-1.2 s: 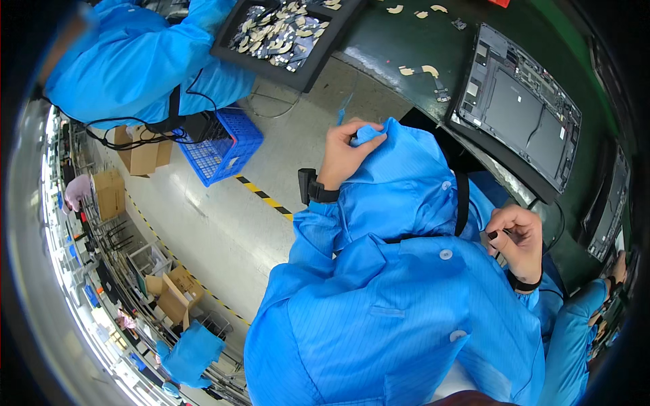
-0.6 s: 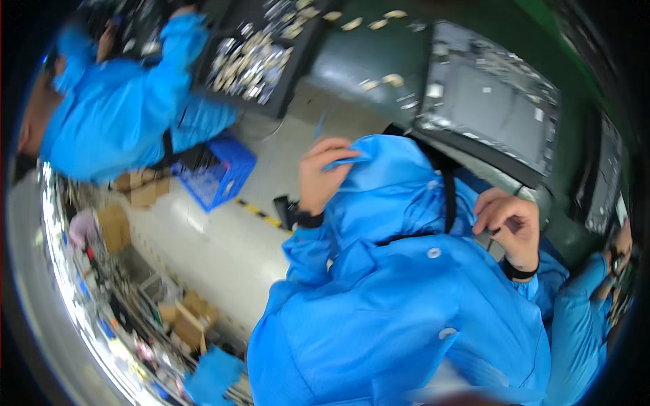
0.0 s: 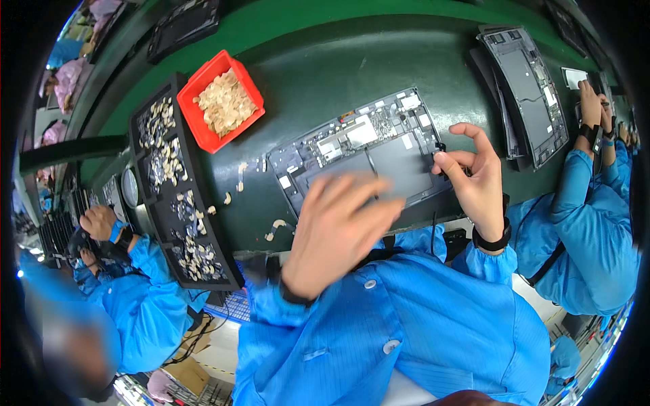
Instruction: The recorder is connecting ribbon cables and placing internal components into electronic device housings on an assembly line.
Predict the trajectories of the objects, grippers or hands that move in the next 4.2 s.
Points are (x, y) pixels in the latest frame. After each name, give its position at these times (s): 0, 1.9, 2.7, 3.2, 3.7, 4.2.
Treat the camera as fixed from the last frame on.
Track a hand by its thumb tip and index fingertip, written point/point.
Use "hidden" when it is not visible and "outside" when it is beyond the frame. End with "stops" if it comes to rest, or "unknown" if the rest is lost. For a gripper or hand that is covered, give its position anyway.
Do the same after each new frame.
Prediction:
grey device housing: (361, 157) (358, 178) (358, 182) (367, 156) stops
small black ribbon cable: (440, 149) hidden (396, 136) (409, 129) (423, 145) hidden
left hand: (386, 222)/(395, 208) (359, 144)/(384, 134) (357, 148)/(388, 133) (385, 155)/(395, 139) (412, 163)/(419, 150) (433, 155)/(430, 147)

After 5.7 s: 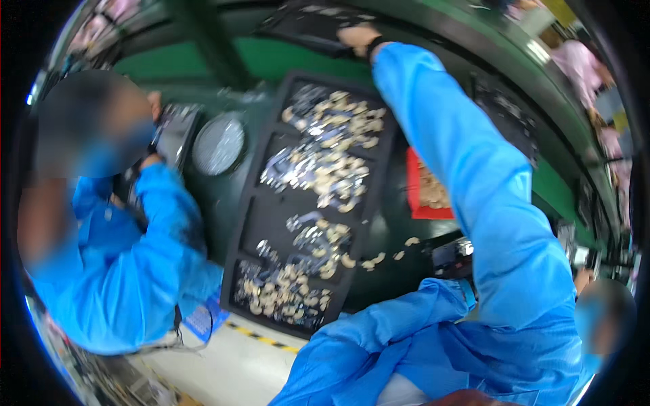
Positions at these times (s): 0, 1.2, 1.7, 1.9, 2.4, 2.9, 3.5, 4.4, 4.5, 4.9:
grey device housing: (454, 254) (454, 254) (454, 254) (454, 254) (454, 254) (454, 254) (455, 247) (456, 250) (459, 257) (536, 232)
grey device housing: (315, 26) (571, 277) stops
grey device housing: (506, 117) (506, 117) (487, 93) (519, 116) (566, 273) (575, 287) stops
left hand: (513, 262)/(516, 256) (516, 260)/(517, 255) (510, 260)/(512, 256) (515, 261)/(516, 259) (511, 257)/(514, 252) (510, 257)/(514, 251) (509, 258)/(514, 252) (491, 306)/(514, 262) (490, 315)/(517, 271) (481, 360)/(506, 351)
right hand: (368, 39)/(365, 33) (568, 292)/(574, 295) (515, 111)/(514, 118) (555, 136)/(551, 132) (563, 314)/(566, 312) (521, 271)/(524, 259) (511, 271)/(516, 260) (516, 262)/(512, 259) (516, 267)/(509, 266) (569, 264)/(563, 253)

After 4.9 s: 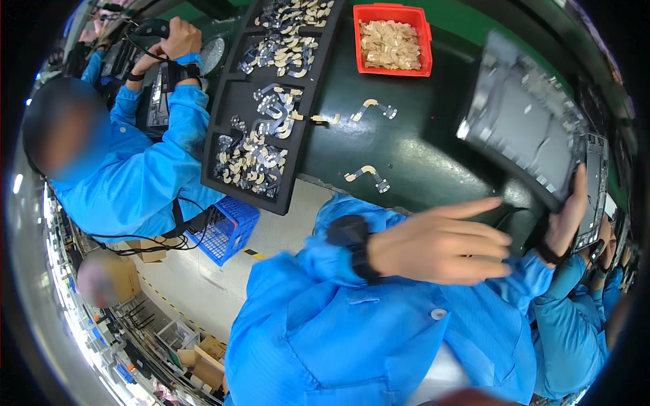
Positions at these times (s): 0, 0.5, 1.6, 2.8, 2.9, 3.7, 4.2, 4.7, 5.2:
grey device housing: (526, 120) outside outside stops
grey device housing: (593, 193) (593, 193) (580, 188) (485, 161) stops
small black ribbon cable: (368, 173) hidden (414, 179) (463, 184) (460, 186) (455, 164) (462, 138) (454, 151) (465, 123)
left hand: (469, 265)/(500, 249) (365, 214)/(371, 200) (408, 192)/(409, 183) (451, 188)/(454, 162) (447, 180)/(450, 159) (445, 157)/(447, 151) (451, 151)/(459, 134) (444, 150)/(449, 138) (455, 129)/(455, 125)
right hand: (580, 166)/(571, 156) outside (583, 243)/(582, 237) (468, 193)/(466, 181) (459, 194)/(459, 178) (463, 165)/(455, 160) (459, 145)/(450, 135) (455, 163)/(450, 162) (467, 141)/(469, 117)

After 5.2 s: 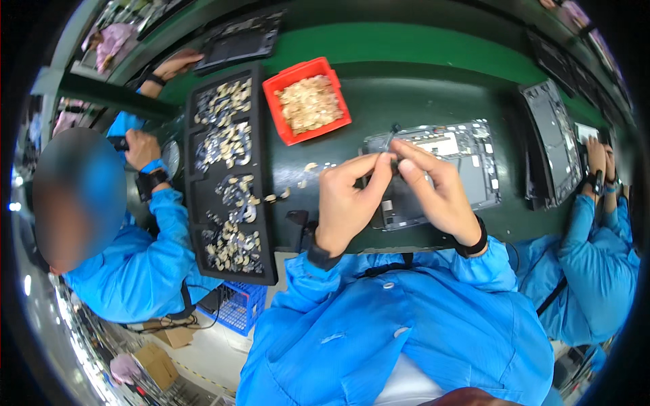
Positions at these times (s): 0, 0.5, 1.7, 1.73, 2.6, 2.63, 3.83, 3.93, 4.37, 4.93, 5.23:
grey device housing: (435, 173) (430, 173) (427, 195) (427, 195) (427, 195) (427, 195) (428, 198) (427, 197) (426, 195) stops
small black ribbon cable: (392, 150) (499, 166) (458, 163) (458, 163) (458, 163) (458, 163) (464, 162) (467, 163) (468, 167) (486, 176) (478, 170)
left hand: (386, 159)/(387, 153) (454, 154)/(470, 139) (444, 173)/(451, 160) (444, 173)/(451, 160) (445, 173)/(451, 161) (445, 173)/(451, 161) (448, 173)/(454, 161) (447, 173)/(454, 161) (447, 173)/(455, 160) (480, 183)/(483, 171) (474, 182)/(478, 174)
right hand: (402, 164)/(397, 140) (498, 168)/(496, 159) (466, 160)/(464, 163) (466, 160)/(464, 163) (465, 162)/(463, 164) (465, 162)/(463, 164) (471, 162)/(471, 160) (474, 160)/(474, 157) (476, 172)/(477, 169) (494, 174)/(486, 177) (503, 174)/(496, 178)

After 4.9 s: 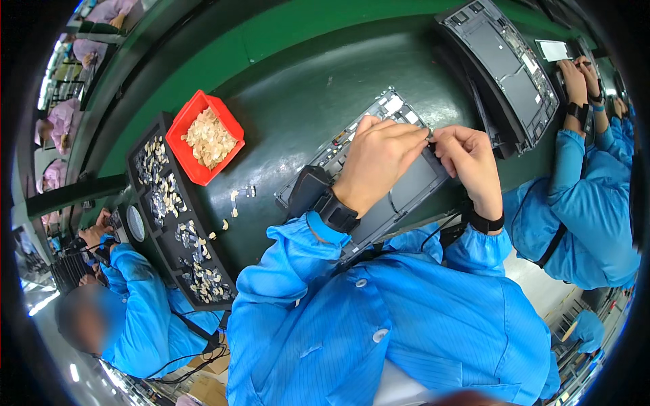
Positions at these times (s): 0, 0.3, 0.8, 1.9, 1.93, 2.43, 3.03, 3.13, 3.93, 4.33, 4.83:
grey device housing: (503, 69) (503, 69) (503, 69) (503, 69) (503, 69) (503, 69) (506, 63) (506, 60) (357, 133) stops
grey device housing: (368, 175) (368, 175) (366, 169) (271, 13) (264, 12) (158, 65) stops
small black ribbon cable: (430, 138) (418, 134) (418, 132) hidden hidden hidden hidden hidden hidden hidden hidden
small black ribbon cable: (235, 194) (235, 194) (235, 194) (235, 194) (235, 192) (326, 205) (336, 210) (334, 206) (347, 204) (315, 207) (273, 153)
left hand: (422, 149)/(422, 135) (415, 149)/(419, 139) (414, 146)/(419, 136) (290, 210)/(264, 192) (292, 209)/(258, 188) (353, 235)/(344, 207) (338, 214)/(336, 209) (331, 213)/(332, 206) (366, 231)/(360, 216) (326, 207)/(314, 189) (211, 151)/(204, 144)
right hand: (439, 133)/(432, 138) (452, 129)/(447, 134) (432, 142)/(434, 141) outside outside (540, 74)/(541, 79) (547, 107)/(541, 116) (553, 103)/(546, 103) (363, 188)/(352, 180) (345, 199)/(333, 188) (300, 148)/(289, 144)

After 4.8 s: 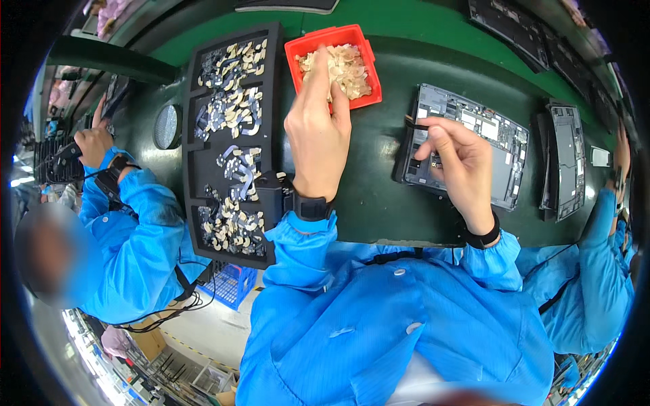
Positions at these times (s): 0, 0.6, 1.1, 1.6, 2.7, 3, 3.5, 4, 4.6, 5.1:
grey device housing: (469, 145) (469, 145) (469, 145) (469, 145) (469, 145) (469, 145) (469, 145) (469, 145) (440, 204) (438, 206)
small black ribbon cable: (417, 125) (424, 138) (398, 87) (404, 105) (394, 102) (393, 105) (389, 95) (540, 175) (490, 182) (479, 180)
left hand: (350, 85)/(351, 74) (417, 150)/(421, 136) (370, 95)/(365, 79) (393, 113)/(396, 97) (383, 118)/(380, 100) (386, 118)/(387, 103) (382, 93)/(375, 98) (496, 169)/(501, 142) (461, 196)/(477, 177) (460, 201)/(468, 184)
right hand: (434, 134)/(421, 124) (430, 152)/(420, 140) (408, 103)/(403, 94) (414, 115)/(405, 101) (415, 119)/(401, 101) (413, 124)/(398, 106) (415, 118)/(402, 94) (530, 176)/(523, 162) (491, 183)/(488, 185) (480, 183)/(480, 183)

